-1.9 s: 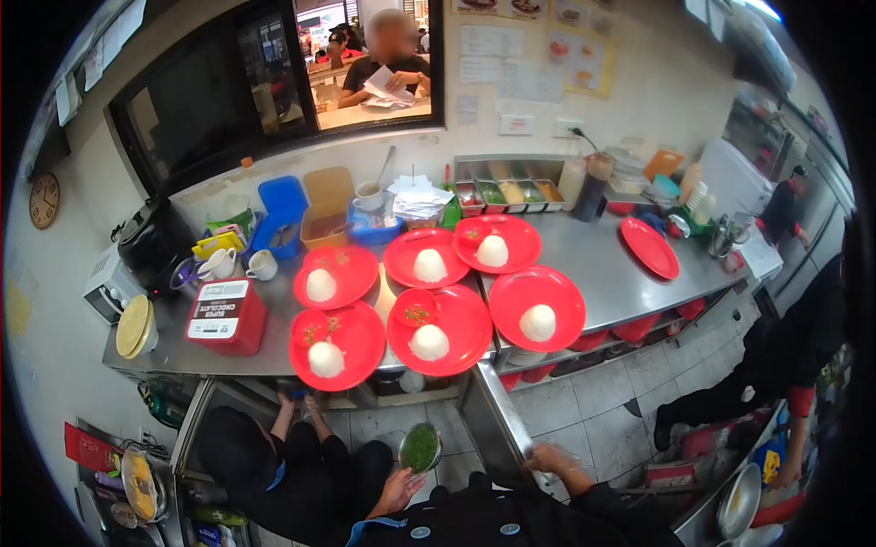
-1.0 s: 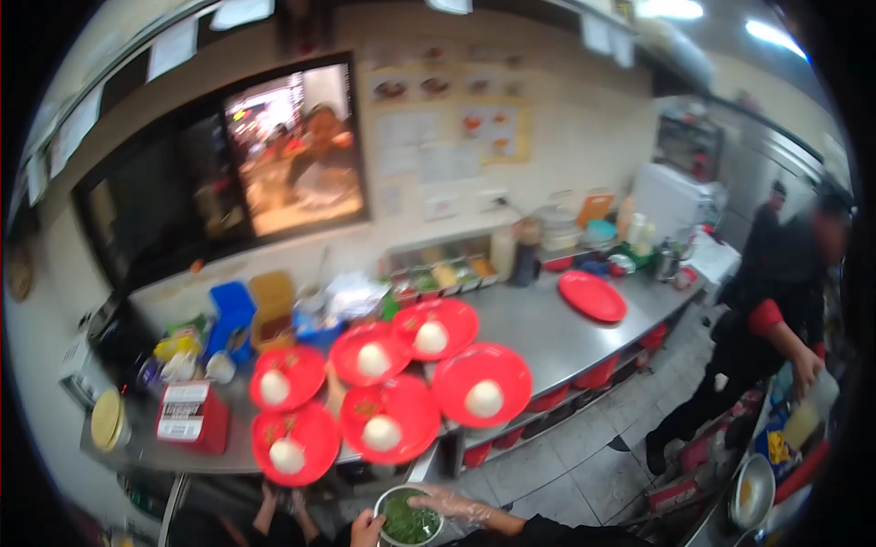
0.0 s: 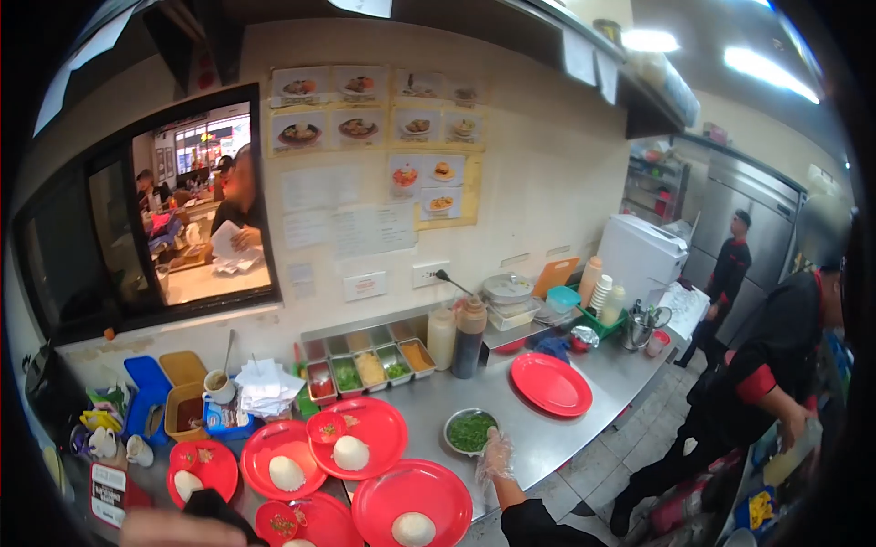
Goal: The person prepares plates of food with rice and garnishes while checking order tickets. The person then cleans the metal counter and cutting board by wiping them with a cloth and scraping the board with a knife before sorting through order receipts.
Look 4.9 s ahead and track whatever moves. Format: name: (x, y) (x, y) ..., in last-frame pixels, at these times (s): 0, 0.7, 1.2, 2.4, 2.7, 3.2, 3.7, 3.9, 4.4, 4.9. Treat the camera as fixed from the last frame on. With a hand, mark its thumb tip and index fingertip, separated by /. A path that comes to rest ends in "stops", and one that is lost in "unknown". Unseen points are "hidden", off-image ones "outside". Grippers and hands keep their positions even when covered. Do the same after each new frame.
left hand: outside (247, 373)/(251, 364) (243, 389)/(247, 380) (87, 82)/(100, 67) (93, 87)/(102, 73) (94, 89)/(102, 75) (94, 92)/(102, 75) (96, 97)/(97, 69) (244, 393)/(240, 367) (280, 483)/(283, 469)
right hand: (492, 430)/(497, 437) (496, 444)/(492, 444) (507, 441)/(516, 432) (308, 429)/(299, 419) (376, 451)/(370, 441) (392, 458)/(388, 445) (391, 456)/(386, 445) (410, 455)/(406, 443) (529, 487)/(549, 480) (533, 481)/(532, 485)

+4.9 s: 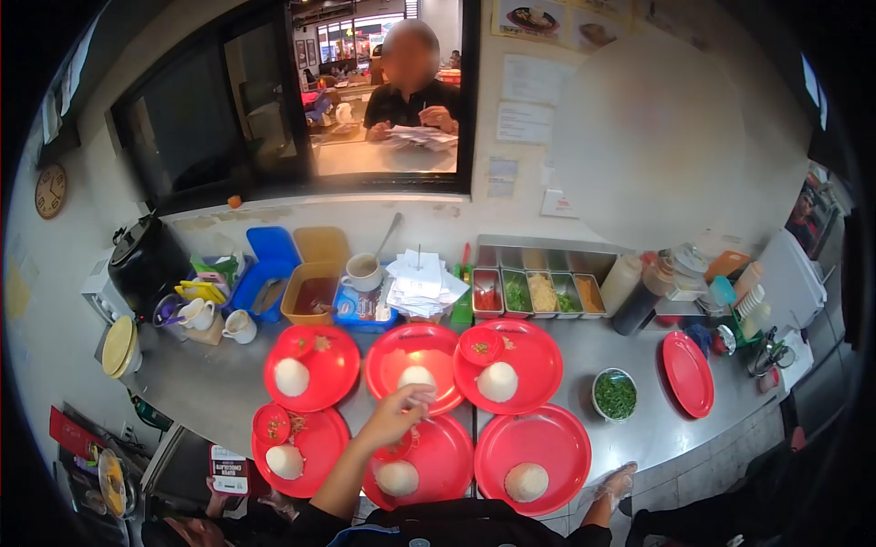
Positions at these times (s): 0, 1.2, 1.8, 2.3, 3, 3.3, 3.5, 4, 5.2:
left hand: (425, 408)/(432, 391) (405, 284)/(416, 276) (414, 288)/(423, 257) (409, 270)/(417, 268) (411, 277)/(417, 267) (409, 263)/(413, 261) (405, 274)/(414, 265) (417, 287)/(420, 264) (411, 272)/(434, 261)

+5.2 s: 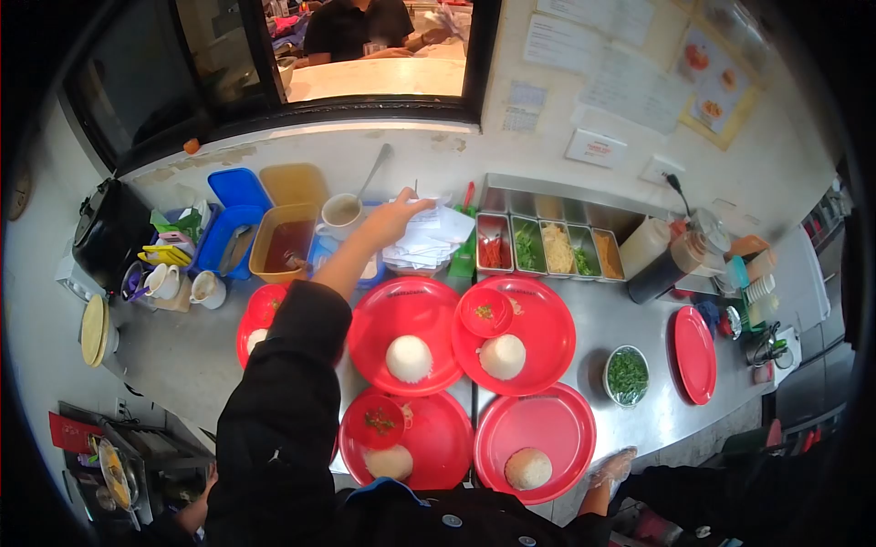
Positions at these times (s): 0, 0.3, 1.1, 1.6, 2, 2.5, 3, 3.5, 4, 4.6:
left hand: (402, 220)/(431, 207) (413, 230)/(423, 219) (413, 215)/(412, 212) (406, 253)/(420, 221) (404, 235)/(420, 220) (405, 226)/(426, 211) (405, 241)/(420, 222) (406, 240)/(419, 224) (410, 233)/(420, 227) (399, 241)/(423, 226)

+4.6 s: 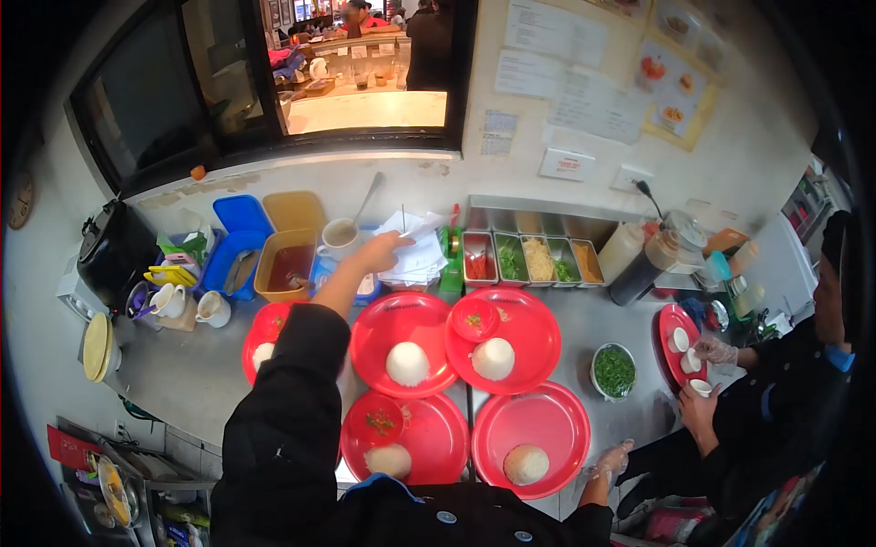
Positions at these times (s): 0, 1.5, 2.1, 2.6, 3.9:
left hand: (393, 258)/(414, 244) (396, 251)/(401, 236) (396, 263)/(397, 228) (397, 246)/(404, 228) (436, 255)/(414, 234)

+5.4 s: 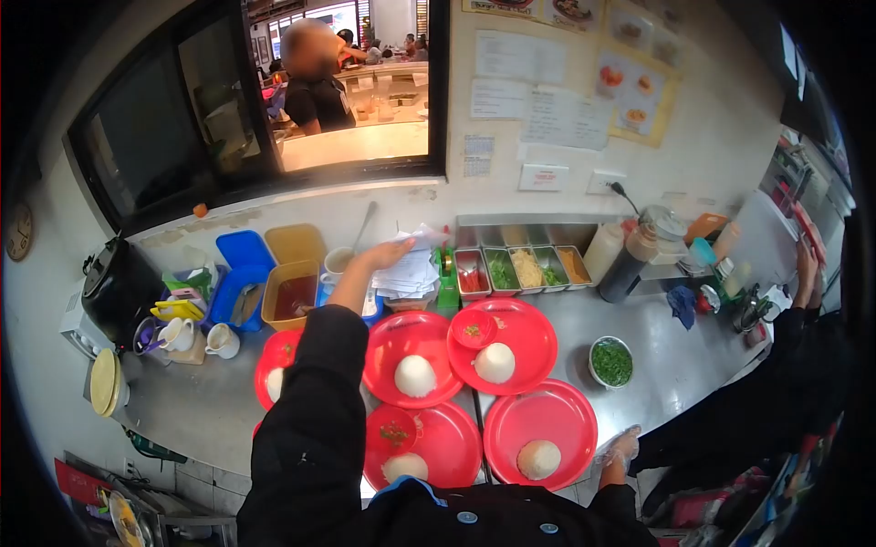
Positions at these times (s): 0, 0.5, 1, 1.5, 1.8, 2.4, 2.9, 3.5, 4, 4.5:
bunch of white paper order slips: (416, 246) (417, 247) (416, 247) (416, 244) (409, 266) stops
left hand: (417, 240)/(408, 247) (407, 242)/(400, 250) (408, 241)/(401, 245) (404, 241)/(396, 242) (399, 234)/(394, 245) (415, 295)/(408, 271) (322, 430)/(335, 376) outside (279, 467)/(280, 448) (219, 421)/(215, 415)
right hand: (639, 425)/(623, 438) (639, 424)/(623, 437) (639, 423)/(623, 437) (639, 424)/(623, 435) (636, 427)/(625, 435) (629, 428)/(618, 430) (621, 441)/(604, 432) (477, 542)/(481, 538) (468, 543)/(477, 540) (374, 350)/(380, 348)

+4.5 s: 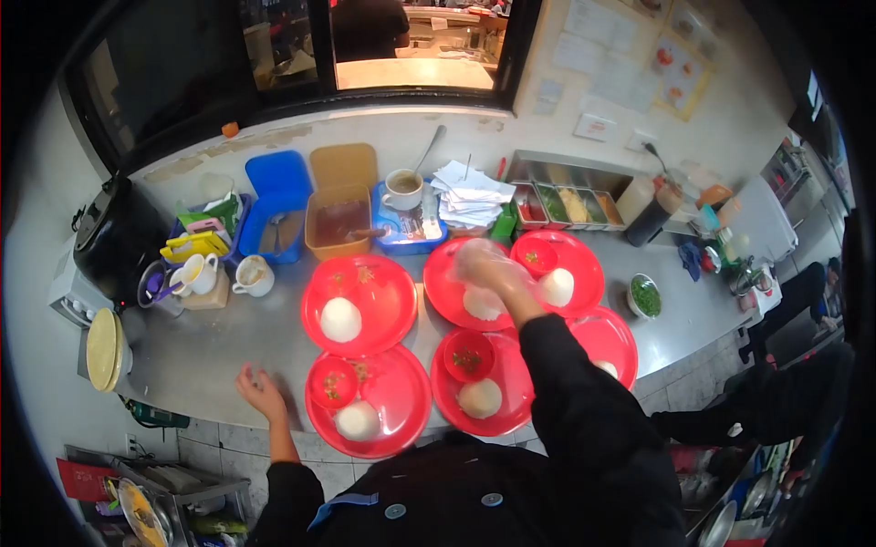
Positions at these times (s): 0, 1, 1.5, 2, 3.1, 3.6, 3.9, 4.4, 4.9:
metal bowl of chopped greens: (645, 297) (645, 297) (645, 297) (645, 297) (645, 297) (645, 297) (645, 297) (665, 317) (653, 399)
left hand: (262, 370)/(256, 363) (444, 312)/(435, 305) (443, 310)/(434, 306) (439, 317)/(436, 307) (556, 484)/(568, 475) (631, 447)/(631, 436) (633, 425)/(631, 412) (611, 373)/(602, 328) (631, 354)/(650, 364)
right hand: (457, 270)/(462, 269) (445, 279)/(450, 276) (453, 285)/(455, 283) (454, 295)/(450, 288) (569, 462)/(567, 468) (635, 426)/(630, 427) (663, 317)/(662, 318) (688, 339)/(682, 344) (708, 419)/(700, 412)

